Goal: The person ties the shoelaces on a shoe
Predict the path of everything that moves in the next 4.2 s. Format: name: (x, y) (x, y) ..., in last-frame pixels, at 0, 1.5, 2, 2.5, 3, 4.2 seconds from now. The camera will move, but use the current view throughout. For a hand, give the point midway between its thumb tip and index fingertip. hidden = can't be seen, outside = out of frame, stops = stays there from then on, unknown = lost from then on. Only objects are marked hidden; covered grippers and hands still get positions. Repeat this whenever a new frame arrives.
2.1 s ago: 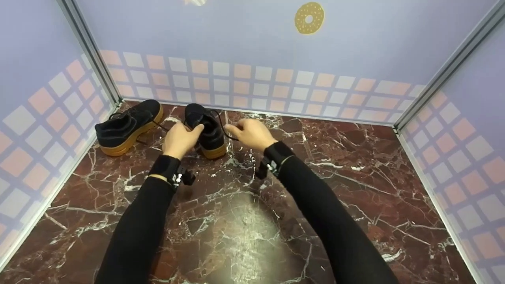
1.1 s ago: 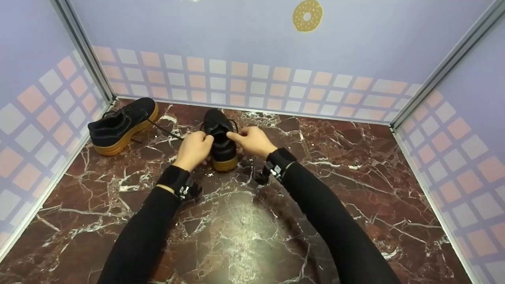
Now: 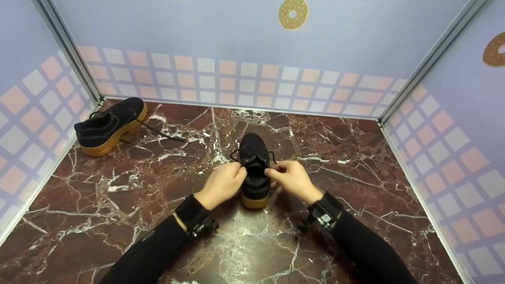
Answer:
black shoe with tan sole: (254, 170) (260, 184) (260, 183) (258, 182) (256, 182) (259, 186)
black shoelace: (255, 157) (260, 167) (263, 165) (261, 164) (262, 163) (259, 167)
left hand: (240, 169) (246, 167) (250, 154) (247, 156) (245, 151) (231, 126)
right hand: (264, 170) (271, 169) (273, 158) (278, 156) (281, 152) (288, 142)

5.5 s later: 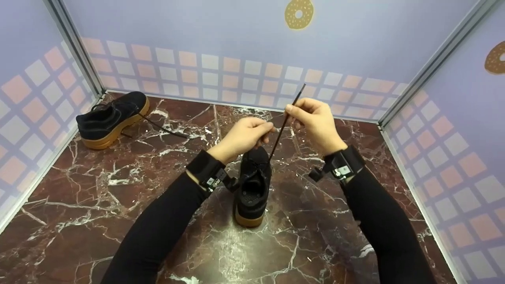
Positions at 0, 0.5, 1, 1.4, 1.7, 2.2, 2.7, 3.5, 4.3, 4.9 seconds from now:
black shoelace: (275, 144) (274, 137) (272, 135) (271, 137) (268, 141) (266, 142) (265, 141) (265, 143) (266, 146) (265, 148)
left hand: (272, 126) (274, 136) (275, 133) (275, 133) (272, 132) (270, 131) (268, 131) (265, 132) stops
right hand: (285, 108) (276, 104) (272, 102) (272, 101) (273, 112) (274, 127) (272, 133) (277, 145) (268, 151) (265, 158)

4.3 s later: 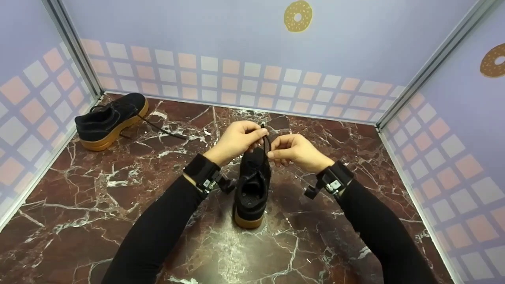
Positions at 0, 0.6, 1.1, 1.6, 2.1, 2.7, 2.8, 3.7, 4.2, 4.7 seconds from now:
black shoelace: (265, 148) (265, 149) (264, 151) (262, 153) (259, 154) (255, 166) (255, 167) stops
left hand: (263, 132) (263, 132) (263, 133) (260, 132) (244, 131) (211, 150) (206, 148) (195, 159) (215, 168) (237, 175)
right hand: (267, 153) (264, 160) (256, 163) (265, 164) (286, 156) (319, 159) (321, 162) (330, 170) (303, 162) (270, 172)

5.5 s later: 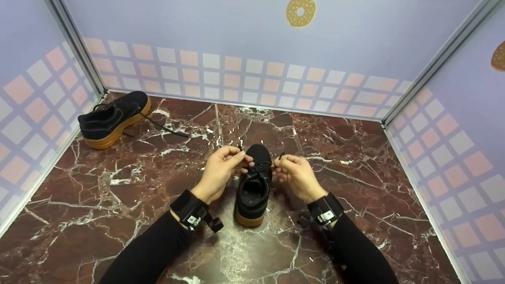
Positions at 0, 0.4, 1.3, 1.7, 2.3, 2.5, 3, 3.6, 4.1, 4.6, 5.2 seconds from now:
right hand: (275, 161) (281, 154) (284, 153) (281, 150) (252, 132) (240, 134) (244, 138) (253, 144) (257, 146) (260, 146) (260, 149)

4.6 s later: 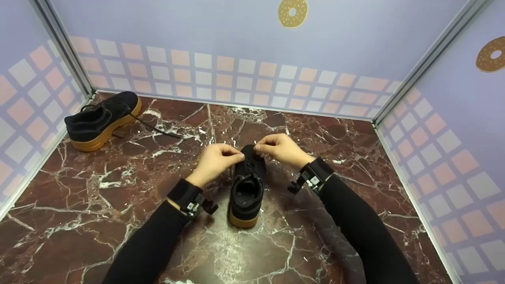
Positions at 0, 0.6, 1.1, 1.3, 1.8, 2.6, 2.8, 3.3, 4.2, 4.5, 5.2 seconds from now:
left hand: (240, 153) (242, 153) (243, 154) (243, 154) (243, 154) (220, 155) (218, 154) (215, 157) (240, 181) (252, 181) (242, 155)

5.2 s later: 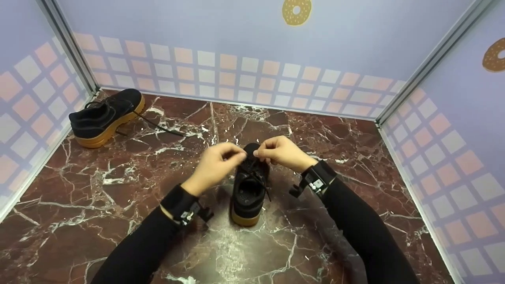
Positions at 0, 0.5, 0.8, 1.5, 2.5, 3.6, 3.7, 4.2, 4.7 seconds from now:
left hand: (244, 153) (243, 152) (244, 151) (234, 160) (236, 170) (239, 168) stops
right hand: (255, 154) (255, 152) (257, 150) (260, 149) (254, 176) (269, 177) (270, 177) (275, 176) (271, 172)

